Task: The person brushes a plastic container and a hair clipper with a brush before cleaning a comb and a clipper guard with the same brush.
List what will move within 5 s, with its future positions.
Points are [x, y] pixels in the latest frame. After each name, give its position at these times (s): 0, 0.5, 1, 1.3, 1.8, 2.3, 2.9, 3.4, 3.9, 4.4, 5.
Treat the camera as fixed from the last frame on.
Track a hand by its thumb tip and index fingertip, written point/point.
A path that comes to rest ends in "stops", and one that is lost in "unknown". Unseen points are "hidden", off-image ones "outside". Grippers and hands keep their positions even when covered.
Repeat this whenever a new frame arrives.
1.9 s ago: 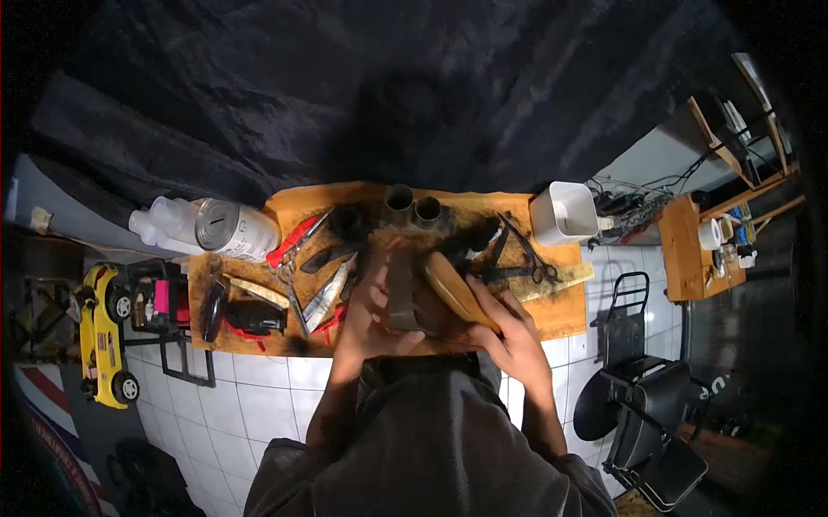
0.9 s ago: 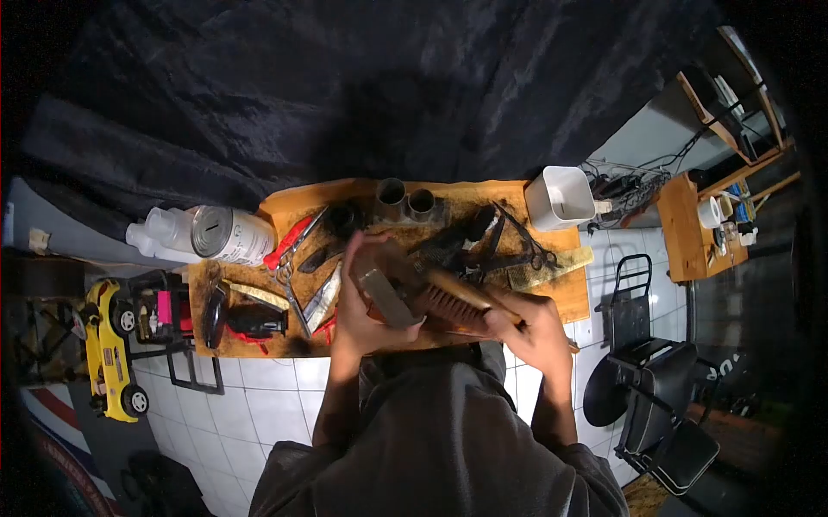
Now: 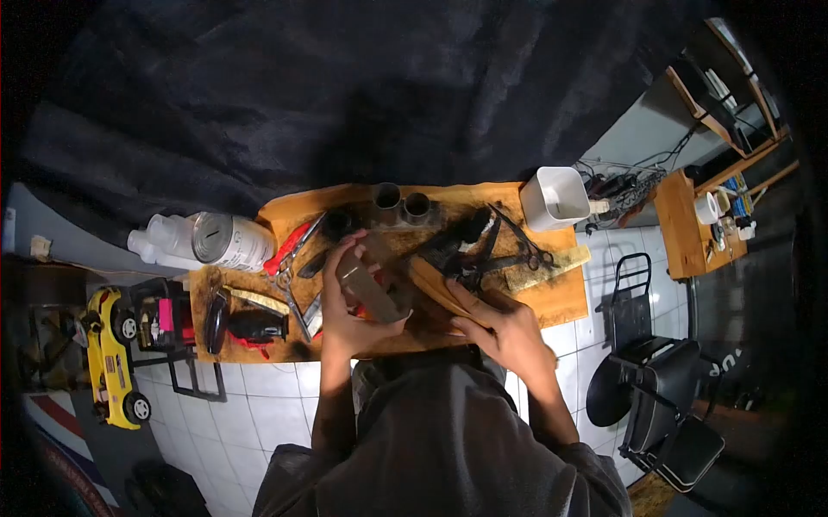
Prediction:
translucent brown plastic container: [375, 280] [360, 266] [369, 265] [379, 279] [388, 283] [379, 282] [392, 286] [384, 284] [384, 283] [400, 290] [393, 290]
wooden brush: [446, 296] [436, 319] [430, 311] [440, 301] [450, 311] [445, 297] [447, 287] [420, 292] [420, 292] [423, 285] [437, 285]
left hand: [408, 307]/[352, 237] [344, 294]/[351, 243] [373, 304]/[367, 242] [420, 319]/[366, 245] [423, 328]/[385, 261] [405, 328]/[366, 247] [403, 313]/[382, 242] [330, 288]/[366, 231] [326, 276]/[373, 237] [355, 257]/[403, 242] [350, 257]/[380, 234]
right hand: [457, 323]/[454, 283] [457, 343]/[442, 310] [452, 323]/[443, 288] [457, 319]/[445, 290] [470, 313]/[454, 290] [463, 313]/[451, 285] [461, 306]/[453, 281] [440, 320]/[435, 280] [439, 328]/[434, 289] [444, 322]/[437, 285] [445, 326]/[441, 291]

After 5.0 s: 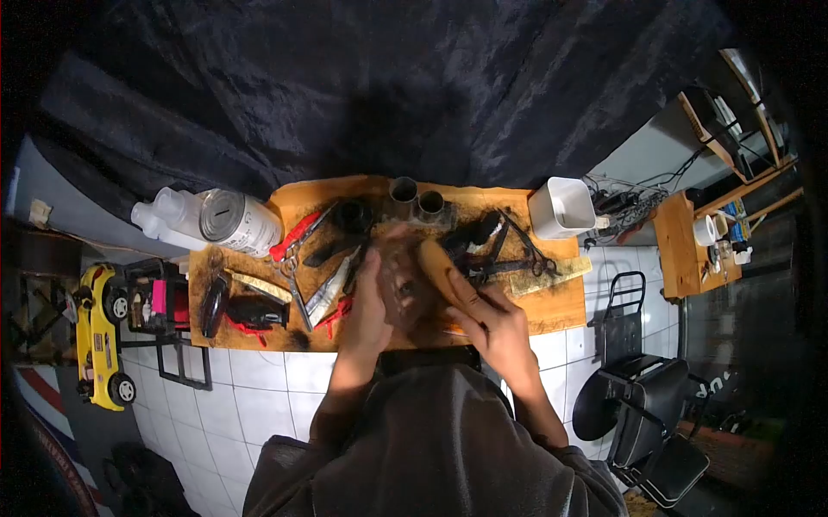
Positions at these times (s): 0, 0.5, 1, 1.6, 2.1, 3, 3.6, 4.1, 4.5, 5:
translucent brown plastic container: [405, 283] [405, 282] [384, 269] [376, 260] [373, 256] [391, 270] [404, 289] [397, 290] [394, 278] [381, 268]
wooden brush: [449, 280] [444, 281] [438, 294] [429, 329] [429, 325] [452, 313] [452, 325] [459, 315] [441, 334] [426, 330]
left hand: [366, 246]/[394, 227] [363, 241]/[406, 228] [365, 281]/[391, 218] [348, 276]/[377, 209] [343, 268]/[362, 209] [409, 299]/[378, 226] [413, 315]/[408, 251] [402, 312]/[404, 254] [404, 301]/[396, 241] [383, 289]/[372, 224]
right hand: [454, 322]/[452, 287] [456, 313]/[456, 280] [455, 325]/[454, 293] [448, 351]/[439, 319] [450, 332]/[436, 308] [473, 313]/[449, 314] [463, 317]/[449, 297] [473, 310]/[454, 287] [462, 327]/[441, 303] [443, 338]/[431, 304]

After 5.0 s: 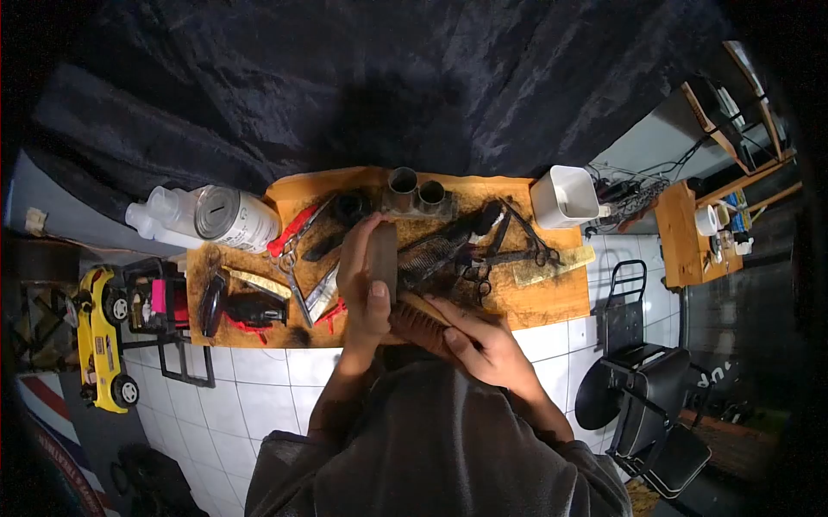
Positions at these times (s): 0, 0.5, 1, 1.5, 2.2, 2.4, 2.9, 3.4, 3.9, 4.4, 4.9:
translucent brown plastic container: [382, 262] [399, 264] [404, 262] [413, 279] [404, 267] [413, 269] [397, 264] [391, 254] [407, 267] [401, 262] [421, 270]
wooden brush: [430, 324] [429, 306] [429, 291] [453, 279] [446, 310] [456, 283] [451, 310] [435, 321] [463, 309] [448, 323] [451, 285]
left hand: [384, 284]/[371, 217] [365, 266]/[383, 220] [355, 253]/[399, 221] [369, 258]/[396, 221] [373, 248]/[408, 217] [387, 259]/[416, 217] [358, 270]/[395, 213] [361, 269]/[389, 212] [420, 297]/[419, 231] [409, 282]/[407, 225] [428, 290]/[414, 228]
right hand: [447, 332]/[434, 298] [436, 327]/[431, 291] [434, 316]/[428, 283] [460, 303]/[443, 277] [459, 329]/[451, 294] [467, 309]/[465, 276] [473, 330]/[463, 299] [448, 327]/[437, 295] [483, 302]/[465, 279] [464, 320]/[450, 294] [460, 306]/[463, 262]

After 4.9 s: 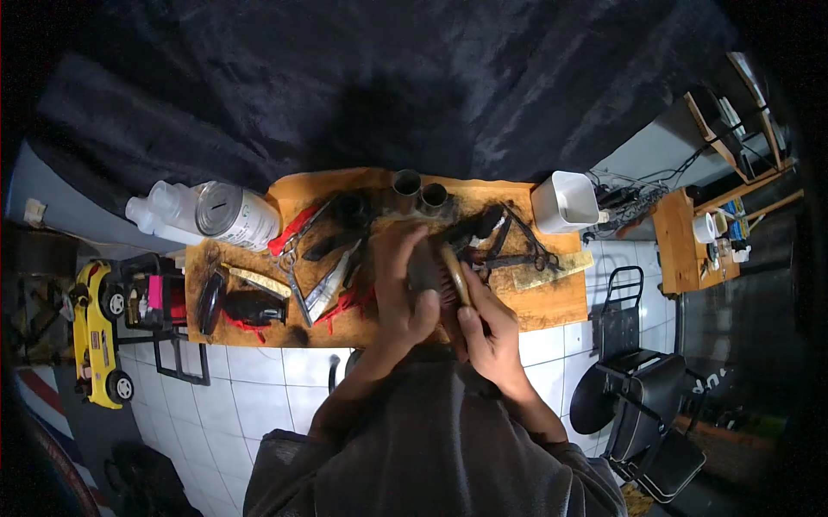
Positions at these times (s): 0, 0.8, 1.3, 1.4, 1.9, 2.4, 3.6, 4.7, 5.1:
translucent brown plastic container: [424, 271] [400, 265] [426, 271] [424, 280] [403, 261] [417, 256] [408, 267] [417, 277] [427, 249]
wooden brush: [453, 287] [450, 305] [445, 296] [457, 271] [445, 298] [428, 298] [445, 316] [461, 316] [508, 265]
left hand: [431, 292]/[418, 229] [344, 237]/[400, 213] [383, 248]/[424, 226] [385, 247]/[426, 227] [360, 242]/[395, 212] [362, 245]/[404, 216] [354, 234]/[410, 220] [400, 264]/[413, 232] [386, 257]/[406, 241]
right hand: [462, 308]/[465, 264] [452, 327]/[448, 296] [441, 325]/[437, 291] [456, 299]/[455, 265] [452, 321]/[449, 287] [433, 326]/[431, 290] [457, 337]/[444, 307] [476, 336]/[465, 303] [518, 293]/[510, 267]

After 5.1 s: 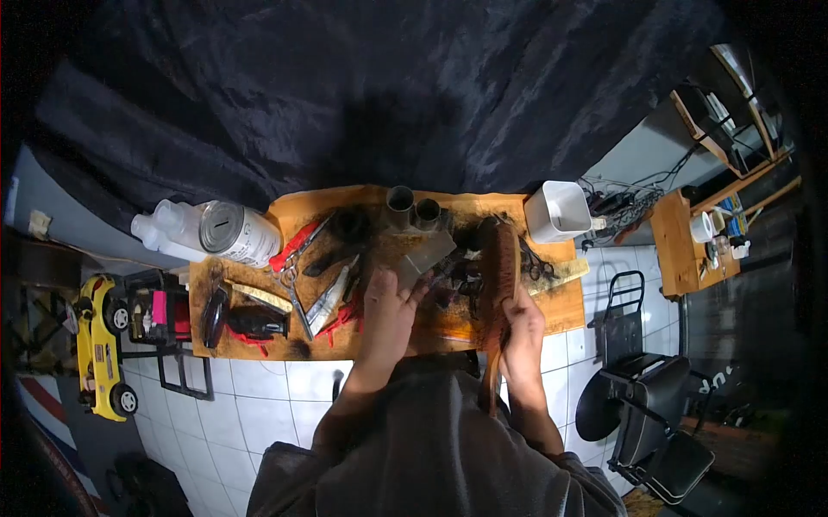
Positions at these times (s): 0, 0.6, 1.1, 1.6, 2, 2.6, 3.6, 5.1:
translucent brown plastic container: [420, 262] [415, 280] [448, 310] [427, 303] [395, 320] [397, 324] [380, 277] [447, 317]
wooden brush: [501, 275] [452, 334] [500, 262] [475, 278] [438, 311] [442, 295] [460, 289] [467, 258]
left hand: [381, 271]/[401, 256] [391, 284]/[400, 257] [456, 351]/[455, 267] [399, 305]/[423, 268] [401, 339]/[412, 283] [386, 352]/[403, 286] [327, 260]/[380, 227] [418, 303]/[436, 257]
right hand: [511, 302]/[503, 278] [458, 372]/[467, 320] [494, 313]/[515, 264] [484, 318]/[495, 274] [455, 351]/[456, 304] [463, 333]/[460, 290] [473, 322]/[477, 285] [471, 306]/[488, 256]

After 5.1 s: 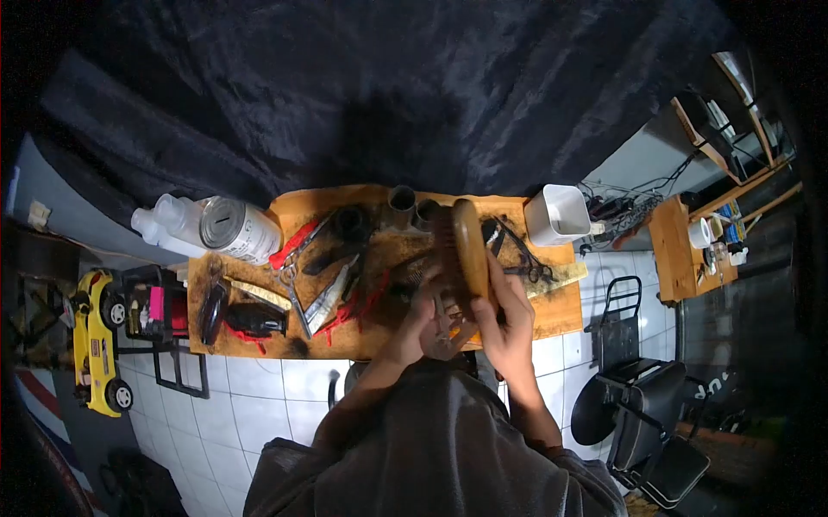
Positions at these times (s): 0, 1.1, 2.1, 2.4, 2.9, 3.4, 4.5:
translucent brown plastic container: [446, 317] [408, 282] [378, 276] [362, 269] [367, 264] [398, 285] [404, 278]
wooden brush: [468, 258] [445, 281] [441, 283] [416, 332] [419, 331] [433, 313] [421, 301]
left hand: [418, 302]/[437, 258] [375, 267]/[395, 248] [344, 292]/[368, 230] [321, 287]/[348, 224] [325, 282]/[360, 223] [351, 255]/[414, 245] [372, 253]/[408, 230]
right hand: [471, 306]/[489, 257] [458, 317]/[470, 274] [446, 329]/[455, 289] [436, 367]/[430, 324] [433, 364]/[432, 316] [451, 348]/[453, 303] [435, 341]/[441, 294]

